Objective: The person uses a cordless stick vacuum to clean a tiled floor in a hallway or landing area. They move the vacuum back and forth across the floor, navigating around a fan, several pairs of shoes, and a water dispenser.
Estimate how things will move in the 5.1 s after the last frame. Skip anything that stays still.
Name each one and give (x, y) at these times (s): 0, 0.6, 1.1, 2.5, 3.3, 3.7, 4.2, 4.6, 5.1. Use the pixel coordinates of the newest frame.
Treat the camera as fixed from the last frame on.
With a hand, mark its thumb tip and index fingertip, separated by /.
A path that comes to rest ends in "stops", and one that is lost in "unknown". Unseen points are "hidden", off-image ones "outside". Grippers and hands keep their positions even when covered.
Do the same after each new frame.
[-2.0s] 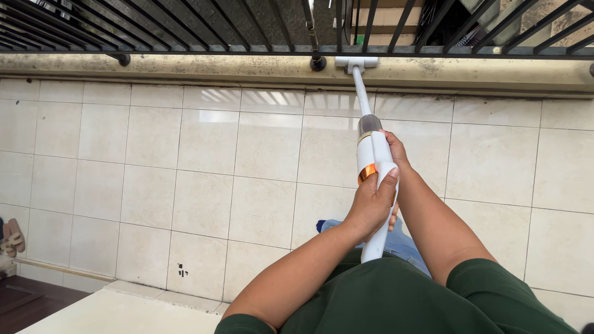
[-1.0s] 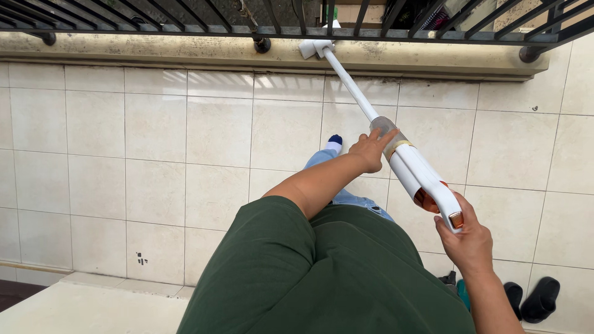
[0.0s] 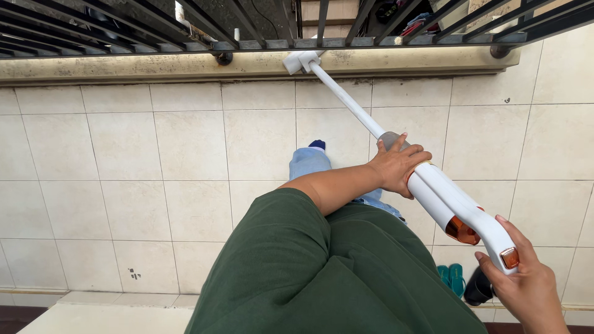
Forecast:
white cordless stick vacuum: (404, 156) (438, 173) (496, 190) (582, 182) (538, 194) (527, 203) (482, 191) (400, 160) (326, 147)
left hand: (408, 203)/(428, 162) (435, 196)/(453, 162) (478, 212)/(512, 188) (543, 200)/(591, 195) (515, 218)/(554, 202) (504, 222)/(545, 209) (470, 210)/(504, 188) (401, 184)/(424, 153) (336, 165)/(348, 135)
right hand: (477, 257)/(498, 220) (508, 266)/(529, 228) (563, 300)/(590, 264) outside outside (583, 314)/outside (562, 297)/outside (481, 248)/(497, 211) (394, 222)/(394, 186)

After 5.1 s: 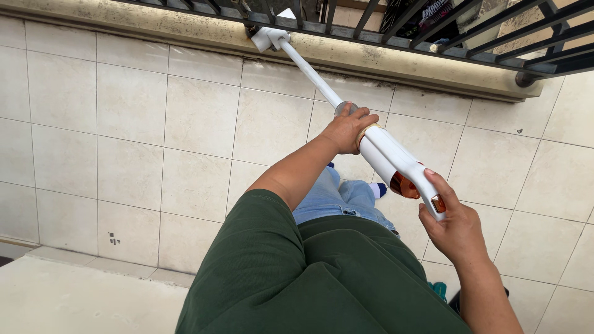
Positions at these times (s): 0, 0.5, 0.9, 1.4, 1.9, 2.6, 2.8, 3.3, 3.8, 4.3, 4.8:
white cordless stick vacuum: (358, 126) (425, 167) (496, 201) (565, 226) outside outside outside outside outside outside outside
left hand: (360, 150)/(378, 121) (416, 194)/(446, 170) (469, 220)/(507, 209) (529, 240)/(568, 235) (548, 263)/(590, 271) (584, 234)/outside outside outside outside outside outside
right hand: (420, 210)/(429, 172) (475, 275)/(502, 242) (531, 311)/(569, 289) outside outside outside outside outside outside outside outside

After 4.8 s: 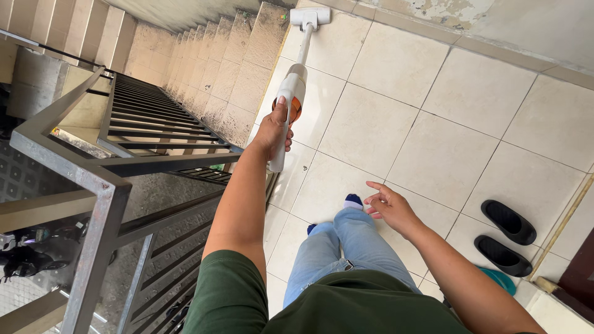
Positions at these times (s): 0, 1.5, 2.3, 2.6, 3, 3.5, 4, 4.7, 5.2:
white cordless stick vacuum: (296, 78) (407, 160) (524, 108) (486, 22) outside outside outside outside outside
left hand: (283, 97)/(290, 124) (415, 192)/(410, 173) (544, 156)/(539, 109) (514, 74)/(487, 28) (550, 44)/outside outside outside outside outside
right hand: (372, 199)/(368, 183) (459, 228)/(466, 199) outside outside/(586, 22) outside outside outside outside outside

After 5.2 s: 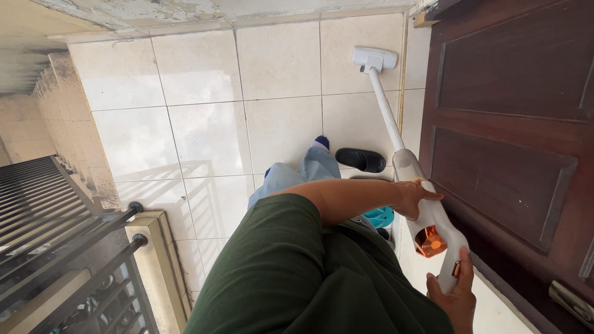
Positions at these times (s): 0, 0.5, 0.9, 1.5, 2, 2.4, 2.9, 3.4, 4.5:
white cordless stick vacuum: (409, 173) (348, 175) (295, 210) (226, 218) (227, 261) (159, 275) outside (133, 315) (51, 230)
left hand: (407, 214)/(441, 199) (349, 222)/(377, 194) (308, 237)/(329, 211) (273, 247)/(294, 237) (271, 297)/(297, 273) (188, 296)/(216, 273) outside outside/(178, 309) (84, 261)/(109, 246)
right hand: (428, 277)/(465, 250) (374, 269)/(402, 237) (334, 303)/(344, 268) (278, 280)/(268, 244) (288, 299)/(274, 272) (221, 312)/(208, 277) outside/(222, 312) outside/(217, 320) (57, 249)/(74, 232)

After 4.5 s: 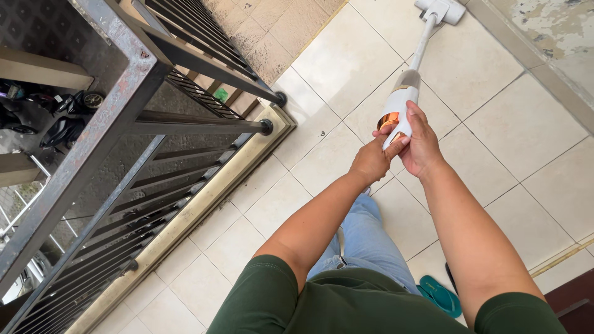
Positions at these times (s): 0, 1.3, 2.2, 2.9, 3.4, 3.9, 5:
white cordless stick vacuum: (407, 85) (316, 91) (292, 266) (360, 238) (373, 265) (355, 325) outside
left hand: (408, 140)/(389, 141) (312, 129)/(320, 145) (301, 289)/(302, 275) (298, 283)/(306, 266) (296, 279)/(300, 267) (323, 314)/(322, 300) (406, 317)/(396, 304)
right hand: (411, 108)/(402, 103) (325, 133)/(327, 118) outside/(292, 333) (347, 275)/(341, 274) (356, 316)/(353, 315) outside outside

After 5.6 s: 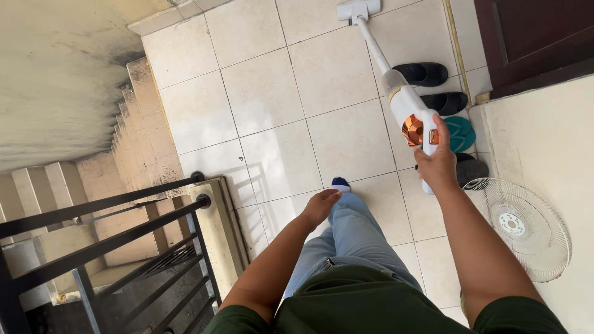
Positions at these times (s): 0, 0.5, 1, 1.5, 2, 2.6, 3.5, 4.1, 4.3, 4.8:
white cordless stick vacuum: (395, 87) (403, 268) (372, 230) (395, 306) (299, 248) (251, 239) (212, 271) (226, 329) outside outside
left hand: (339, 193)/(338, 193) (331, 263)/(332, 258) (340, 280)/(339, 272) (377, 297)/(374, 288) (331, 280)/(331, 273) (284, 255)/(287, 251) (244, 296)/(268, 285) outside outside outside
right hand: (415, 153)/(437, 115) outside/(459, 330) (411, 292)/(422, 253) outside (358, 291)/(347, 255) (312, 289)/(300, 255) (264, 319)/(251, 288) outside/(327, 332) outside outside

